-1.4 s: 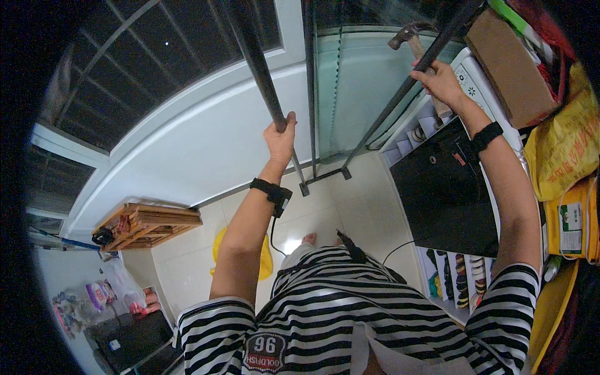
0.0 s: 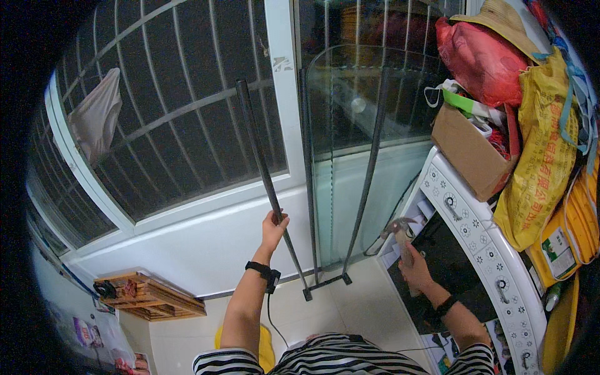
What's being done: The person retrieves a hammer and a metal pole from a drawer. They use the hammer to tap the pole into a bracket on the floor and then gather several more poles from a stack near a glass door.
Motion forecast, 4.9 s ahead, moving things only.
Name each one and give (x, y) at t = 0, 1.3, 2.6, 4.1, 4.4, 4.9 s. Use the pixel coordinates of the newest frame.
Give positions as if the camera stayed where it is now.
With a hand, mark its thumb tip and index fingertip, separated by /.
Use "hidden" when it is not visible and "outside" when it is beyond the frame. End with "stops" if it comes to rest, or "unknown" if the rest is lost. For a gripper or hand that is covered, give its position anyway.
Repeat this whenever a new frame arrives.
claw hammer with wooden handle: (405, 249) (392, 291) (380, 301) outside outside outside
black two-pole rack frame with end bracket: (276, 206) (277, 214) (282, 230) (300, 244) (314, 259) (304, 274)
left hand: (288, 219)/(283, 211) (290, 226)/(276, 208) (290, 238)/(278, 220) (306, 263)/(304, 265) (321, 266)/(319, 269) (314, 289)/(312, 289)
right hand: (402, 263)/(408, 242) (394, 306)/(398, 288) (382, 321)/(387, 300) outside outside outside

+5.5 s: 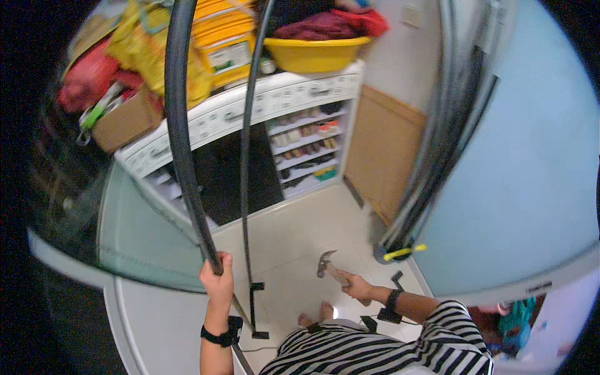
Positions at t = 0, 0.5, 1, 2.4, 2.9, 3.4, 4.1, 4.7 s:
claw hammer with wooden handle: (337, 276) (352, 291) (357, 269) (291, 235) (269, 235) (275, 232) (282, 224) (270, 241)
black two-pole rack frame with end bracket: (214, 261) (257, 250) (299, 265) (332, 324) (385, 292) (384, 289) (261, 326) (221, 363)
left hand: (230, 255)/(226, 258) (263, 256)/(254, 256) (296, 268)/(293, 262) (385, 287)/(380, 284) (376, 297)/(377, 293) (372, 297)/(377, 285) (272, 314)/(266, 312) (227, 349)/(230, 348)
right hand: (344, 288)/(338, 269) (353, 306)/(352, 285) (361, 282)/(357, 263) (290, 242)/(285, 224) (272, 248)/(267, 226) (273, 248)/(269, 220) (284, 238)/(279, 214) (274, 256)/(269, 230)

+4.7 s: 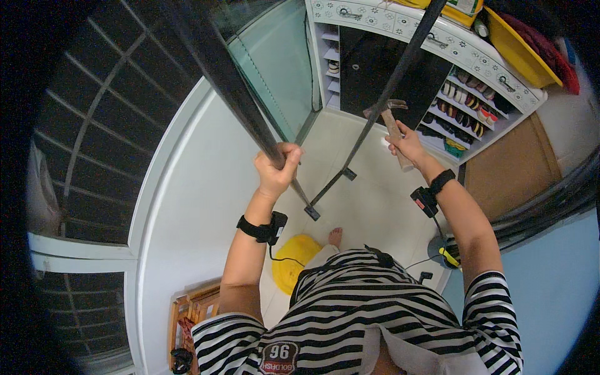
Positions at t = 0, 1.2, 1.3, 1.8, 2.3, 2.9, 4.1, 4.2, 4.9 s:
claw hammer with wooden handle: (393, 128) (391, 150) (395, 154) (397, 162) (388, 159) (396, 164) (444, 131) (452, 133) (377, 210)
black two-pole rack frame with end bracket: (276, 157) (268, 154) (269, 154) (249, 167) (251, 155) (246, 144) (243, 155) stops
left hand: (297, 149)/(298, 154) (279, 149)/(278, 151) (279, 151)/(277, 153) (270, 160)/(269, 161) (274, 154)/(271, 152) (265, 148)/(256, 143) (406, 125)/(407, 130) (428, 128)/(431, 134) (353, 204)/(358, 206)
right hand: (387, 139)/(397, 121) (388, 162)/(400, 149) (392, 167)/(403, 155) (396, 177)/(403, 163) (392, 178)/(393, 162) (401, 184)/(399, 168) (437, 157)/(439, 138) (443, 161)/(447, 139) (391, 230)/(387, 228)

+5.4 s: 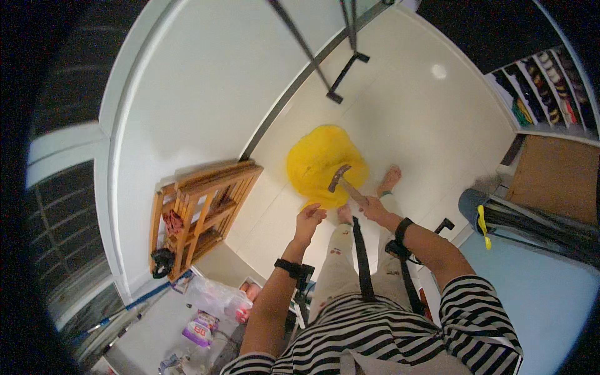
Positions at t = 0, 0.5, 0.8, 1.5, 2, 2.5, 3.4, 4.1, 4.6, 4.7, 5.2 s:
claw hammer with wooden handle: (351, 189) (336, 164) (331, 168) (339, 181) stops
bundle of dark metal poles: (544, 230) (544, 230) (544, 230) (544, 230) (544, 230) (544, 230) (588, 228) (574, 266) (585, 270) (582, 270) (582, 262)
left hand: (324, 210)/(323, 204) (325, 206)/(325, 203) (330, 197)/(329, 193) (328, 194)/(330, 197) (349, 180)/(364, 169) (551, 199)/(551, 186) unknown
right hand: (360, 204)/(359, 201) (343, 176)/(343, 167) (344, 181)/(345, 179) (391, 197)/(391, 200) (479, 253)/(479, 247) unknown

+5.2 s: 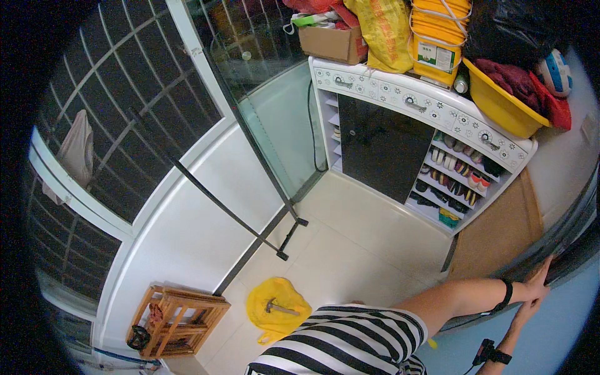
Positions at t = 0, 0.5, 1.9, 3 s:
bundle of dark metal poles: (548, 272) (548, 259) (482, 204) (472, 229)
left hand: (543, 288)/(549, 255) (540, 283)/(543, 250) (540, 265)/(536, 256) (573, 288)/(568, 241)
right hand: (536, 287)/(546, 279) (545, 278)/(553, 276) (534, 267)/(543, 263) (475, 286)/(479, 280)

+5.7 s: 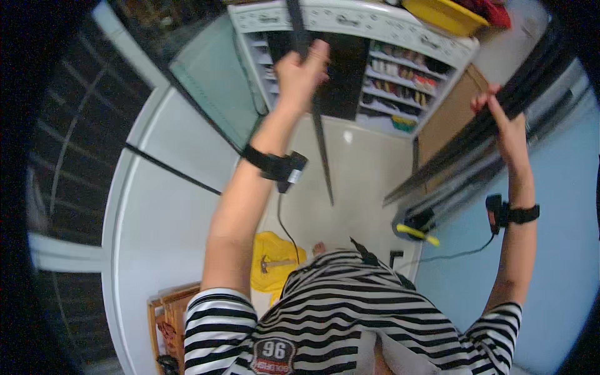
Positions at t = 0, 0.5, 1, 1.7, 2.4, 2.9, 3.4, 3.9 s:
bundle of dark metal poles: (492, 117) (505, 139) (512, 149) (506, 158) (510, 147) (511, 133) (519, 128) (506, 135)
single dark metal pole: (307, 70) (286, 94) (290, 87) (302, 85) (302, 55) (303, 39) (300, 24) (293, 28)
left hand: (317, 37)/(317, 54) (241, 21)/(254, 35) (234, 9)/(247, 21) outside/(253, 14) outside/(269, 16) (297, 7)/(301, 27) (310, 12)/(313, 32) outside
right hand: (493, 96)/(491, 89) (541, 104)/(538, 94) (541, 117)/(536, 106) (500, 153)/(498, 149) (481, 165)/(478, 168) (486, 157)/(497, 167) (497, 151)/(503, 162) (413, 152)/(415, 139)

